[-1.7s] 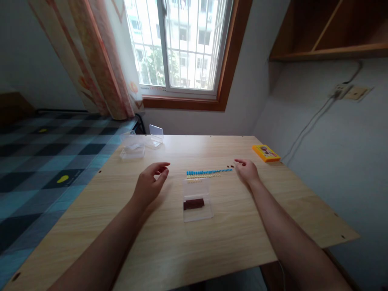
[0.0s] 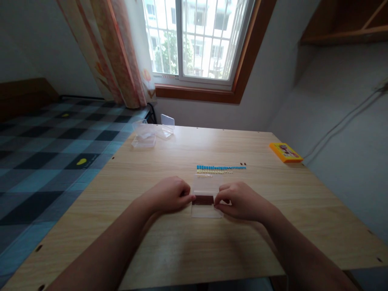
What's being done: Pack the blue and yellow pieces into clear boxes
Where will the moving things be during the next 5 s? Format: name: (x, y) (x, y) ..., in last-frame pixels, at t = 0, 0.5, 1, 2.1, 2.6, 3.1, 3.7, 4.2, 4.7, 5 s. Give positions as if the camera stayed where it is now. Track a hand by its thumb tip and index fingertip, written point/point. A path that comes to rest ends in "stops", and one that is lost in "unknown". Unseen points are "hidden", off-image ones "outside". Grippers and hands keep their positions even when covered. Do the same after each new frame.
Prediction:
small brown piece: (245, 164) (245, 164) (245, 164) (245, 164) (245, 164) (245, 164) (245, 164) (247, 162) (229, 189) (213, 208)
left hand: (193, 197)/(182, 204) (194, 199)/(184, 207) (194, 199)/(184, 206) (195, 200)/(187, 206) (195, 200)/(188, 206) (194, 199)/(185, 206) (191, 181)/(179, 194) (191, 181)/(180, 193) (194, 193)/(180, 200) (193, 196)/(181, 202)
right hand: (220, 206)/(216, 210) (219, 210)/(215, 215) (219, 210)/(215, 216) (221, 205)/(218, 212) (223, 205)/(215, 208) (244, 169)/(239, 168) (246, 162)/(245, 162) (247, 163)/(245, 163) (232, 188)/(229, 191) (220, 209)/(215, 214)

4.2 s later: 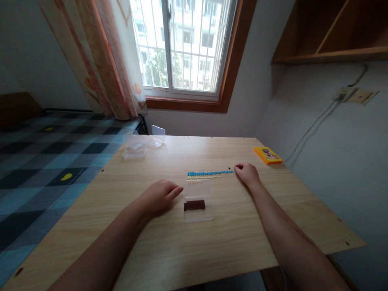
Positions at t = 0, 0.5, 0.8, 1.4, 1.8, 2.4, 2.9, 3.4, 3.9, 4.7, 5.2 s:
small brown piece: (235, 167) (216, 192) (203, 212) (203, 216) (205, 210) stops
small brown piece: (229, 168) (229, 168) (229, 168) (229, 168) (229, 168) (229, 168) (229, 168) (229, 168) (230, 168) (240, 168) (238, 168)
left hand: (182, 188)/(173, 201) (185, 200)/(172, 208) (185, 203)/(174, 210) (186, 203)/(176, 211) (184, 204)/(178, 209) (185, 204)/(179, 209) (186, 204)/(179, 209) (186, 197)/(176, 206) (184, 193)/(175, 203) stops
right hand: (236, 168)/(234, 168) (220, 192)/(219, 195) (211, 213)/(207, 219) (214, 217)/(204, 223) (217, 213)/(208, 219) (218, 212)/(210, 218) (216, 203)/(209, 208) (240, 164)/(236, 161) (234, 168)/(230, 168) (242, 170)/(240, 168) (239, 168)/(238, 168)

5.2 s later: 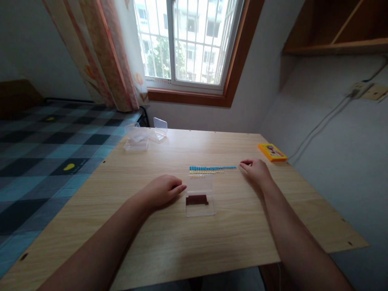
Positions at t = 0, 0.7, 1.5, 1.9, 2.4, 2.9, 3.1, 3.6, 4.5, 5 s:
small brown piece: (240, 164) (199, 207) (206, 210) (209, 203) (207, 200) (207, 200) (208, 200) (208, 200) (208, 203) (207, 203)
left hand: (185, 187)/(176, 197) (187, 197)/(177, 202) (187, 197)/(180, 201) stops
right hand: (241, 164)/(240, 164) (206, 208)/(202, 215) (219, 211)/(208, 217) (218, 206)/(214, 212) (215, 198)/(212, 202) (216, 199)/(211, 204) (217, 198)/(211, 203) (218, 199)/(211, 204) (217, 202)/(212, 207) (217, 203)/(210, 208)

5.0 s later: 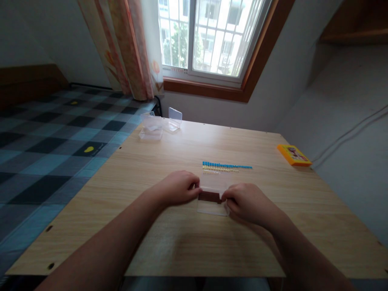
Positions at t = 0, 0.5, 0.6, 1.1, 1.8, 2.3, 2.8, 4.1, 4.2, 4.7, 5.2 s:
clear hinged box with brown pieces: (212, 197) (212, 197) (212, 198) (212, 197) (213, 197) (215, 197) (214, 193) (209, 192) (208, 192) (247, 174) (305, 155)
left hand: (199, 191)/(194, 194) (199, 190)/(194, 194) (199, 191)/(194, 194) (199, 190)/(194, 194) (202, 187)/(204, 167) (203, 214)/(222, 173) (202, 203)/(221, 180) (201, 191)/(205, 182) (199, 177)/(201, 174) (188, 157)/(188, 159) (184, 152)/(184, 156)
right hand: (230, 201)/(222, 205) (230, 201)/(222, 205) (230, 201)/(222, 205) (230, 201)/(222, 205) (237, 176)/(227, 170) (230, 169)/(219, 171) (220, 189)/(214, 188) (216, 207)/(213, 194) (216, 206)/(213, 193) (253, 183)/(255, 173) (301, 159)/(309, 158)

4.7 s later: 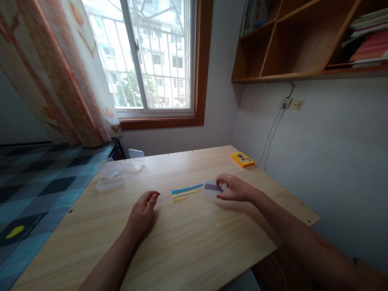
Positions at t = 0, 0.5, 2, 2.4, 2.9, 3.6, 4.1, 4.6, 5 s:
clear hinged box with brown pieces: (213, 191) (251, 159) (243, 155) stops
left hand: (157, 195)/(159, 197) (153, 192)/(155, 195) (156, 195)/(155, 200) (152, 193)/(153, 200) (152, 194)/(153, 200) (154, 194)/(154, 200) (154, 194)/(155, 199) (155, 196)/(156, 199) (155, 201)/(152, 193)
right hand: (219, 197)/(218, 188) (249, 162)/(254, 160) (244, 158)/(245, 155) (245, 157)/(242, 155) (245, 158)/(241, 154) (247, 162)/(249, 159) (250, 161)/(255, 156) (237, 184)/(240, 171) (202, 231)/(188, 224)

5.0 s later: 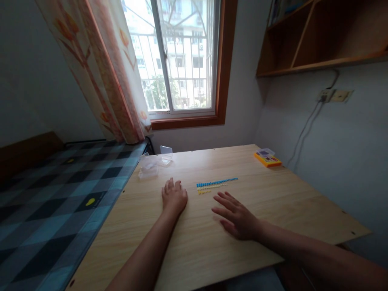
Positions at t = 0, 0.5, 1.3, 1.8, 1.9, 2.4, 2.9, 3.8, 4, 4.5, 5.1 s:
empty clear hinged box: (149, 170) (149, 170) (149, 171) (181, 175) (192, 184) (209, 209) (216, 216) (212, 215) (213, 215) (211, 212) (211, 212)
small blue piece: hidden hidden hidden hidden hidden hidden hidden hidden hidden (200, 184) (200, 220)
left hand: (182, 190)/(179, 183) (165, 182)/(156, 174) (156, 182)/(157, 182) (188, 192)/(195, 190) (202, 204)/(207, 203) (222, 234)/(221, 234) (187, 172)/(187, 180) (185, 193)/(185, 194) (183, 195)/(184, 196) (182, 191)/(183, 190) (202, 227)/(191, 219)
right hand: (224, 220)/(212, 211) (210, 191)/(202, 188) (223, 178)/(217, 171) (226, 178)/(220, 176) (222, 182)/(220, 173) (214, 198)/(220, 202) (215, 198)/(225, 202) (217, 203)/(219, 206) (215, 206)/(215, 205) (221, 197)/(214, 187) (209, 225)/(205, 222)

